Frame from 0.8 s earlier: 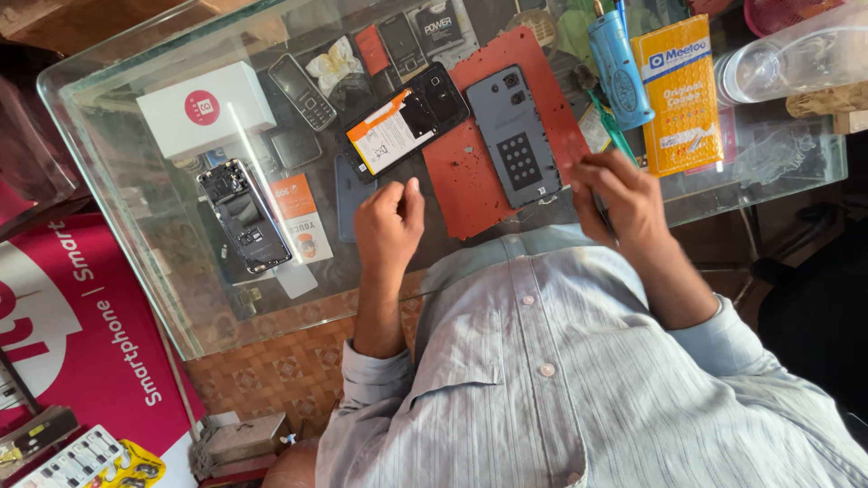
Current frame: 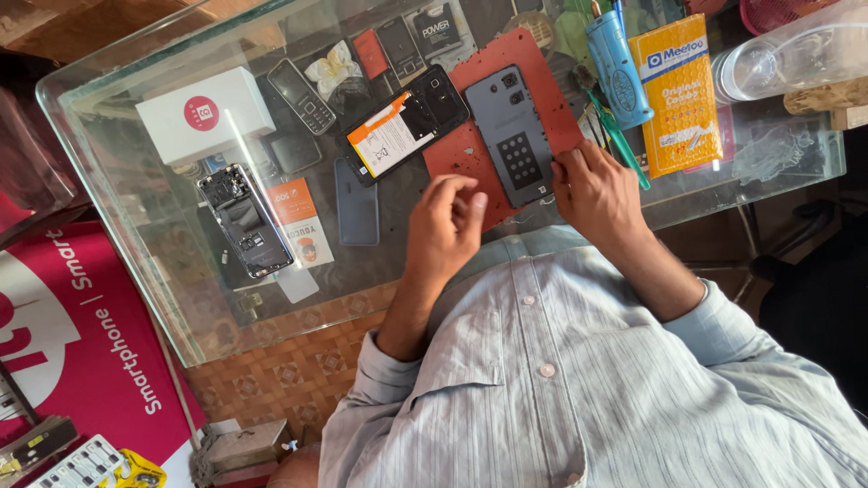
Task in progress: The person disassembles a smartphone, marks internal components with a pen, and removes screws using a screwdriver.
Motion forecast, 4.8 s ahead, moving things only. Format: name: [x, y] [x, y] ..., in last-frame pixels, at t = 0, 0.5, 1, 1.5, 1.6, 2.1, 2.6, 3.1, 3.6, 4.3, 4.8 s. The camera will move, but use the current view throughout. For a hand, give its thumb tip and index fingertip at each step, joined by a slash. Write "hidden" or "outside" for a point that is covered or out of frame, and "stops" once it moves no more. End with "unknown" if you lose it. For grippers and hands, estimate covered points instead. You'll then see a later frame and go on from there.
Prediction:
blue-grey smartphone body: [510, 136] [519, 132] [523, 129] [521, 124] [522, 126] [499, 117] [516, 106] stops
light blue rotary tool with metal tip: [617, 68] [617, 68] [615, 45] [563, 128] [571, 130] [568, 153] [547, 161] [509, 207] [496, 226] [488, 242] [490, 261]
small metal blade: hidden hidden hidden hidden hidden hidden hidden hidden hidden [558, 163] [534, 220]
left hand: [483, 194]/[473, 185] [533, 194]/[494, 144] [530, 189]/[488, 141] [517, 182]/[485, 143] [525, 177]/[494, 134] [497, 152]/[473, 114] [530, 156]/[506, 112] [522, 138]/[541, 139] [511, 161]/[520, 186] [514, 217]/[502, 231] [514, 249]/[498, 259]
right hand: [553, 167]/[562, 163] [581, 136]/[604, 130] [607, 67]/[635, 36] [557, 143]/[578, 120] [563, 138]/[578, 118] [553, 158]/[565, 141] [533, 190]/[548, 142] [754, 137]/[779, 93] [741, 114]/[752, 87] [570, 180]/[566, 171] [535, 231]/[533, 226]

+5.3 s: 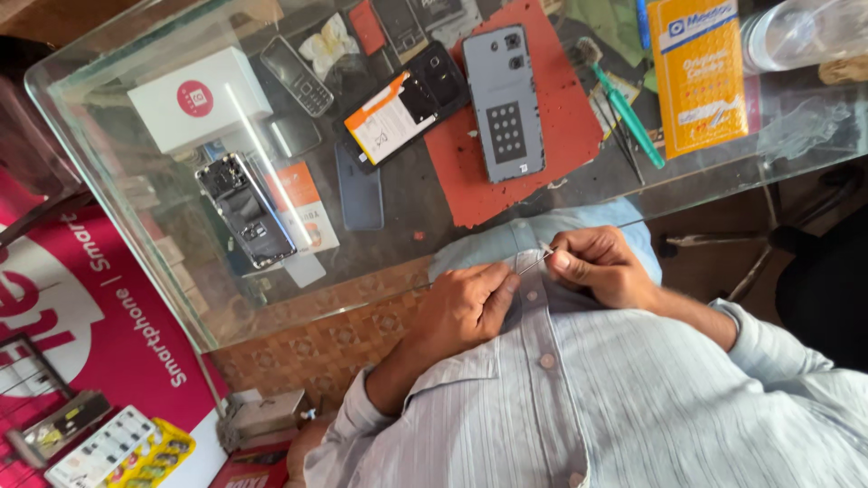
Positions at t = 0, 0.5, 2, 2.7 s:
left hand: [517, 278]/[502, 283] [483, 256]/[478, 274] [515, 140]/[494, 82] [522, 135]/[508, 85]
right hand: [556, 255]/[567, 281] [607, 195]/[611, 215] [857, 86]/[865, 46] [788, 26]/[793, 14]

